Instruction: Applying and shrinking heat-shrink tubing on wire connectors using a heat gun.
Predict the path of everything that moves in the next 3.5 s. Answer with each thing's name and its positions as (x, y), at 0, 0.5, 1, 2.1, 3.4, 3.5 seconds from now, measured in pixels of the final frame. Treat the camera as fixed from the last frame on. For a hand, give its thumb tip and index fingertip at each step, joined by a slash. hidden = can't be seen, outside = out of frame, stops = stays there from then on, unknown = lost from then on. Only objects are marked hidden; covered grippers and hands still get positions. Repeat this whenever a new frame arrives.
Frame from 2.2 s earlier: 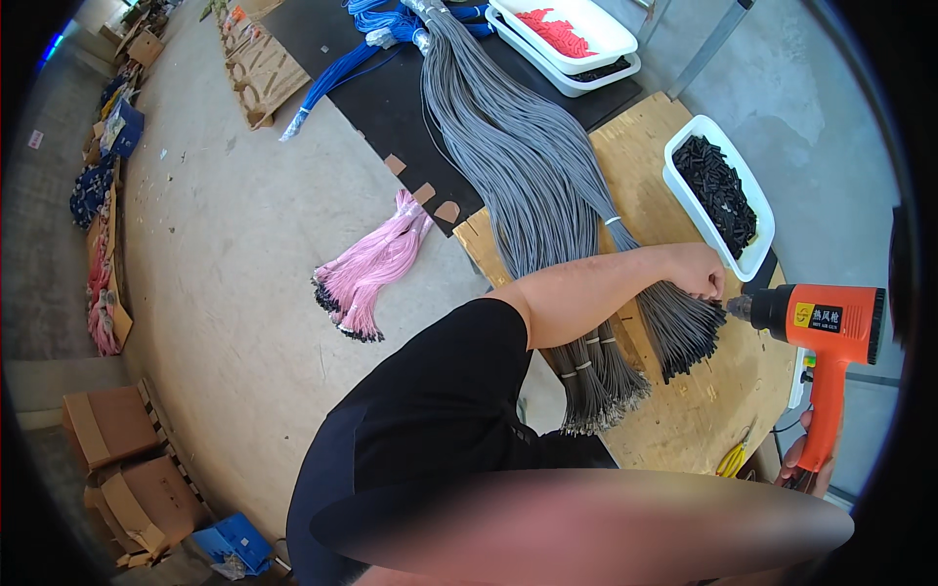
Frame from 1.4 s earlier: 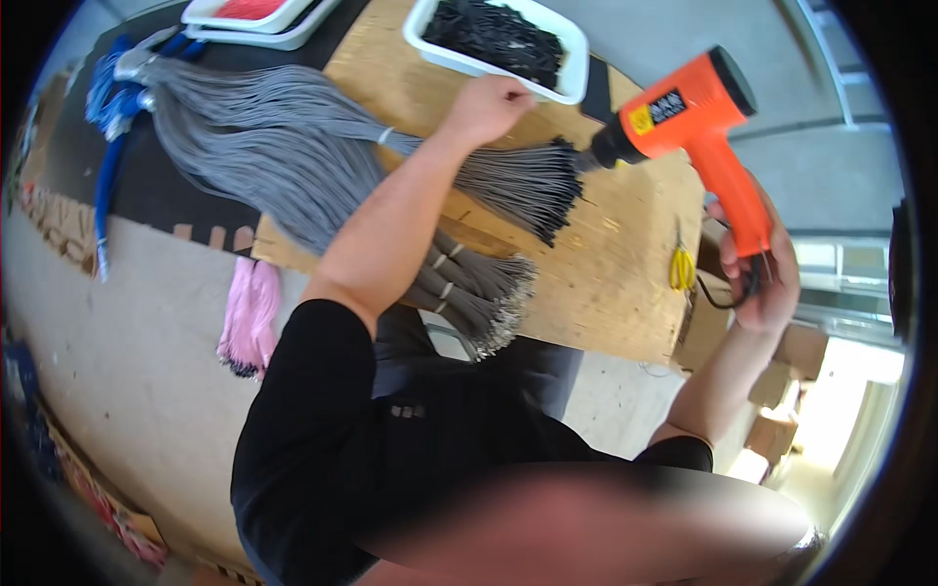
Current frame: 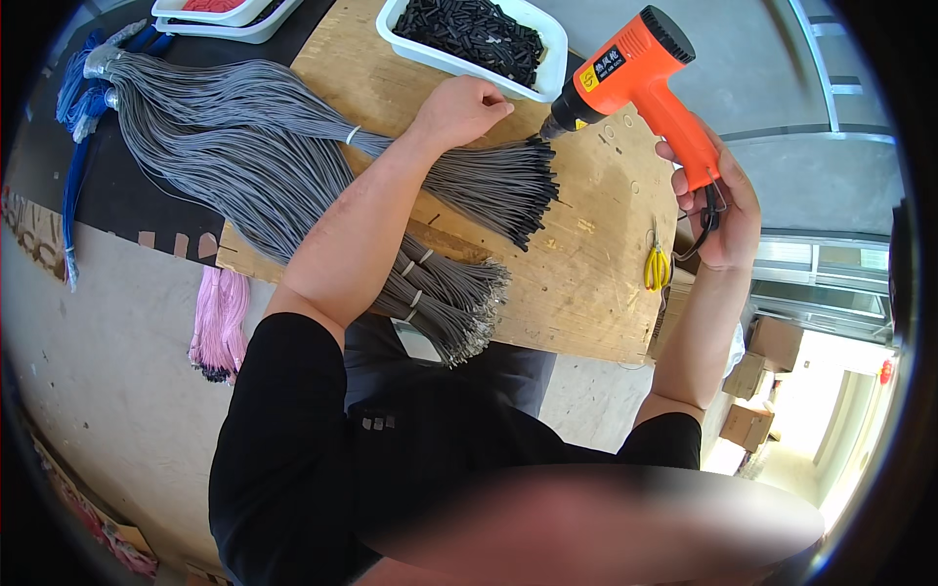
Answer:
right hand: (730, 151)/(686, 120) (728, 137)/(682, 110) (728, 134)/(681, 107) (748, 158)/(698, 126) stops

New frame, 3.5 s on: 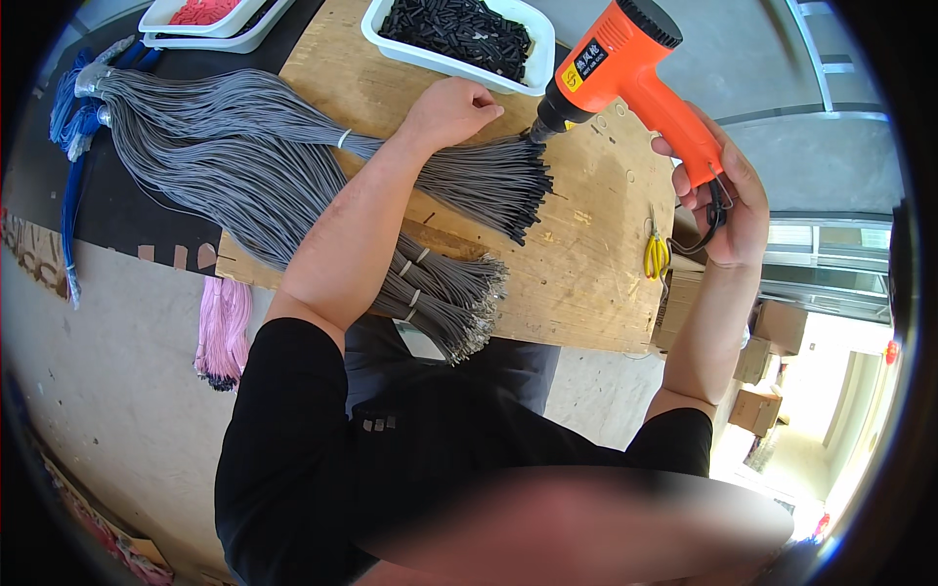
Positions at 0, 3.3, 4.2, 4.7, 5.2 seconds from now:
orange heat gun: (627, 67) (646, 93) (643, 97) (653, 108) (669, 127)
left hand: (499, 111)/(486, 111) (498, 111)/(485, 111) (496, 112)/(484, 111) (495, 112)/(483, 110) (494, 95)/(487, 93)
right hand: (734, 144)/(684, 111) (752, 176)/(699, 137) (743, 175)/(697, 138) (756, 189)/(708, 147) (758, 201)/(711, 157)

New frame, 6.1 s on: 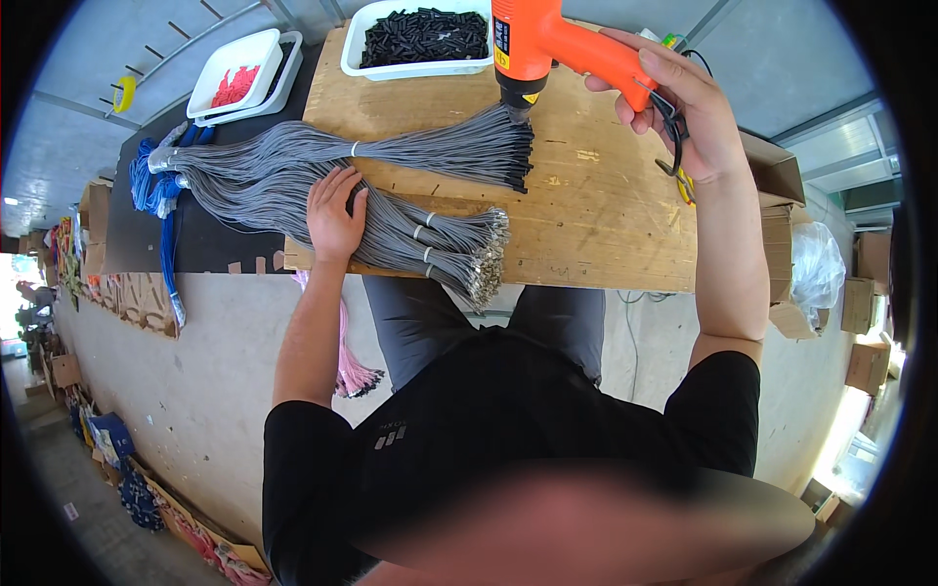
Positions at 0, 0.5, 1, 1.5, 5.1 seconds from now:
orange heat gun: (557, 38) (573, 43) (592, 56) (589, 64) (582, 110)
right hand: (647, 53)/(602, 39) (678, 66)/(629, 46) (695, 86)/(647, 61) (690, 102)/(644, 74) (686, 169)/(644, 123)

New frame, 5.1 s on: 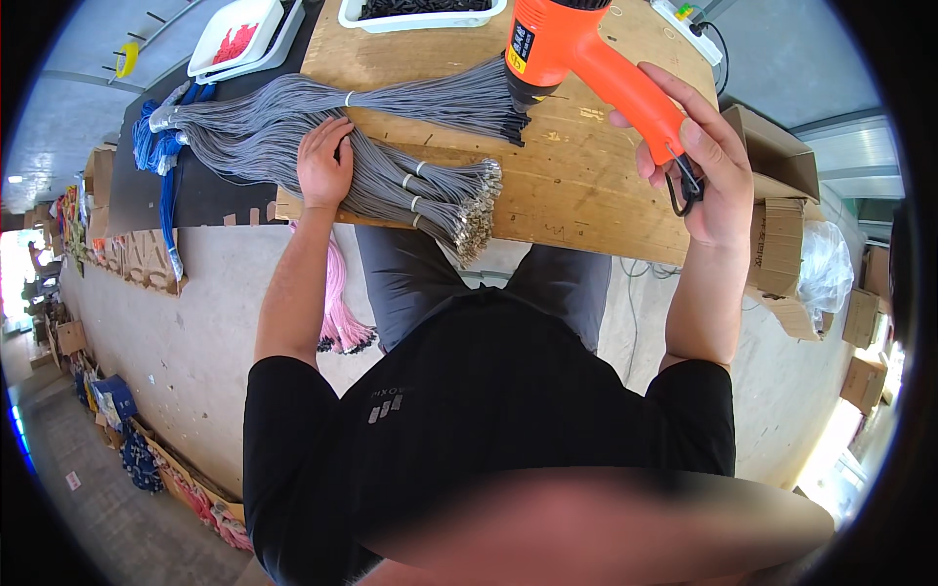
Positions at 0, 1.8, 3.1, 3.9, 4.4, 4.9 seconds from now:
orange heat gun: (575, 53) (582, 64) hidden (572, 96) (596, 88) (619, 81)
right hand: (689, 121)/(645, 72) (691, 140)/(651, 88) unknown

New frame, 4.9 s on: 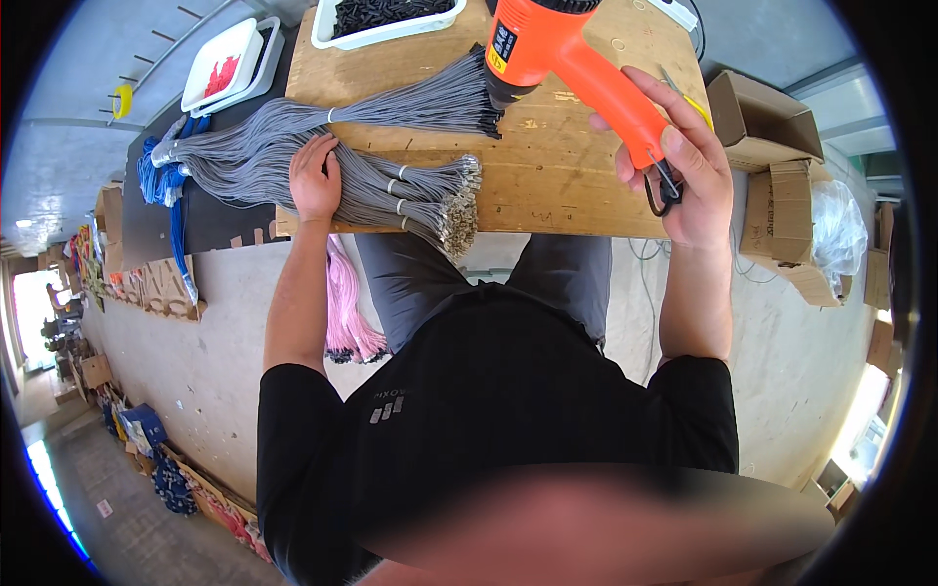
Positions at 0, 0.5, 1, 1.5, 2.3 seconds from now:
orange heat gun: (561, 53) (598, 44) (598, 23) (588, 28) (589, 14)
left hand: (332, 154)/(335, 141) (338, 131)/(339, 123) (445, 90)/(435, 69) (444, 111)/(446, 89) (453, 66)/(453, 64)
right hand: (669, 128)/(628, 77) (696, 118)/(650, 71) (694, 94)/(651, 57) (691, 100)/(647, 60) (686, 85)/(646, 45)

